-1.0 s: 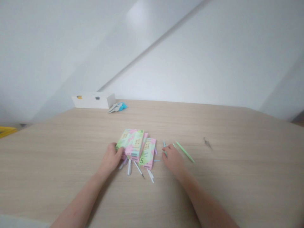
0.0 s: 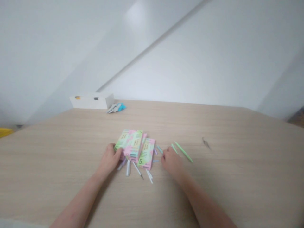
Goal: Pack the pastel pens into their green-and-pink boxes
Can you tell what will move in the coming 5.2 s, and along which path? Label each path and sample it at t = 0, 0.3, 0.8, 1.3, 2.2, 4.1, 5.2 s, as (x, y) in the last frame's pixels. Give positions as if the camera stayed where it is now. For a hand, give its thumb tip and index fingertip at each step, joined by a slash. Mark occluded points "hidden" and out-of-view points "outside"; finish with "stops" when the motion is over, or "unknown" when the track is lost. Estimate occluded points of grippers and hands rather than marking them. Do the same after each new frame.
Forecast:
teal pen: (161, 151) (162, 153) (163, 153) (167, 158) (163, 151) (157, 145) (157, 148)
pink pen: hidden hidden hidden (173, 156) (166, 150) (162, 150) (161, 149)
light green pen: (174, 148) (174, 148) (174, 148) (175, 150) (168, 143) (166, 149) (164, 149)
light green pen: (184, 152) (184, 152) (184, 152) (178, 145) (170, 143) (166, 149) (166, 149)
left hand: (120, 147)/(116, 146) (121, 147)/(117, 146) (121, 147)/(117, 146) (121, 147)/(117, 146) (122, 148)/(118, 146) (159, 160)/(164, 152) (164, 169)/(167, 162)
right hand: (164, 156)/(163, 156) (164, 156)/(164, 157) (166, 154)/(166, 155) (169, 152)/(179, 145) (162, 153)/(167, 148) (162, 155)/(164, 148) unknown

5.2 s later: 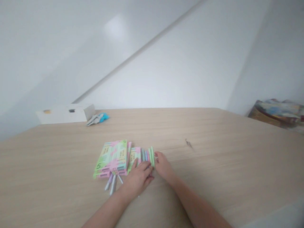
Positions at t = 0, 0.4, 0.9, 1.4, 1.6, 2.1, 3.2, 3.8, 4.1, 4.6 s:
left hand: (152, 178)/(155, 169) (150, 175)/(154, 170) (151, 177)/(154, 172) (151, 178)/(153, 174) (150, 177)/(153, 173) (150, 176)/(154, 171) (156, 182)/(156, 171) stops

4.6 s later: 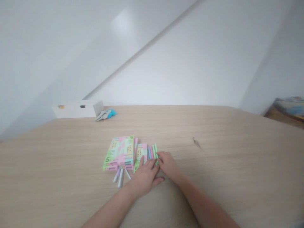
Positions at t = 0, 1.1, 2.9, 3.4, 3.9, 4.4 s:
right hand: (160, 159)/(156, 155) (160, 158)/(156, 156) (274, 144)/(290, 126) (159, 154)/(155, 150) (157, 157)/(153, 157) (157, 157)/(153, 156)

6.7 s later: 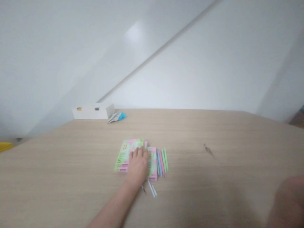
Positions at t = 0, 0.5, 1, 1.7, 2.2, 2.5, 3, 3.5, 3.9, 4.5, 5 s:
left hand: (144, 158)/(147, 150) (144, 158)/(147, 149) (145, 156)/(146, 145) (137, 147)/(132, 138) (132, 148)/(128, 147) (133, 148)/(129, 147) (133, 148)/(129, 148) (134, 148)/(129, 148) (133, 148)/(129, 148) (136, 146)/(134, 142) (144, 151)/(144, 149)

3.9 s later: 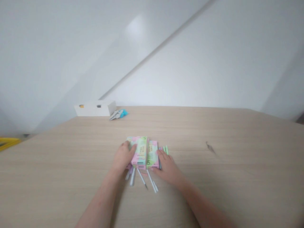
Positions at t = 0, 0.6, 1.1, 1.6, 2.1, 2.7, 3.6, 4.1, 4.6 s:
green-and-pink pen box: (140, 151) (140, 151) (140, 151) (140, 151) (140, 151) (140, 151) (140, 151) (143, 148) (150, 145)
left hand: (135, 144)/(130, 144) (137, 143)/(136, 139) (145, 148)/(145, 146) (150, 154)/(154, 148) (166, 172)/(173, 164) (166, 172)/(172, 164) (151, 154)/(154, 143) (147, 152)/(143, 143) (149, 153)/(147, 139)
right hand: (153, 168)/(157, 152) (153, 169)/(159, 152) (153, 169)/(158, 152) (153, 169)/(158, 152) (157, 169)/(154, 157) (158, 169)/(153, 158) unknown

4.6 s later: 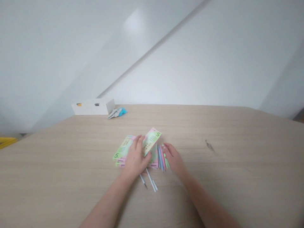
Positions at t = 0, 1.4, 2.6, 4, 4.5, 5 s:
green-and-pink pen box: (148, 142) (158, 150) (156, 150) (152, 153) stops
left hand: (148, 152)/(146, 137) (152, 157)/(152, 141) (149, 158)/(152, 142) (158, 160)/(156, 144) (157, 161)/(157, 147) (157, 161)/(155, 143)
right hand: (165, 147)/(163, 145) (171, 146)/(166, 149) (173, 146)/(169, 154) (165, 156)/(159, 146) (162, 153)/(158, 150) (163, 152)/(157, 147)

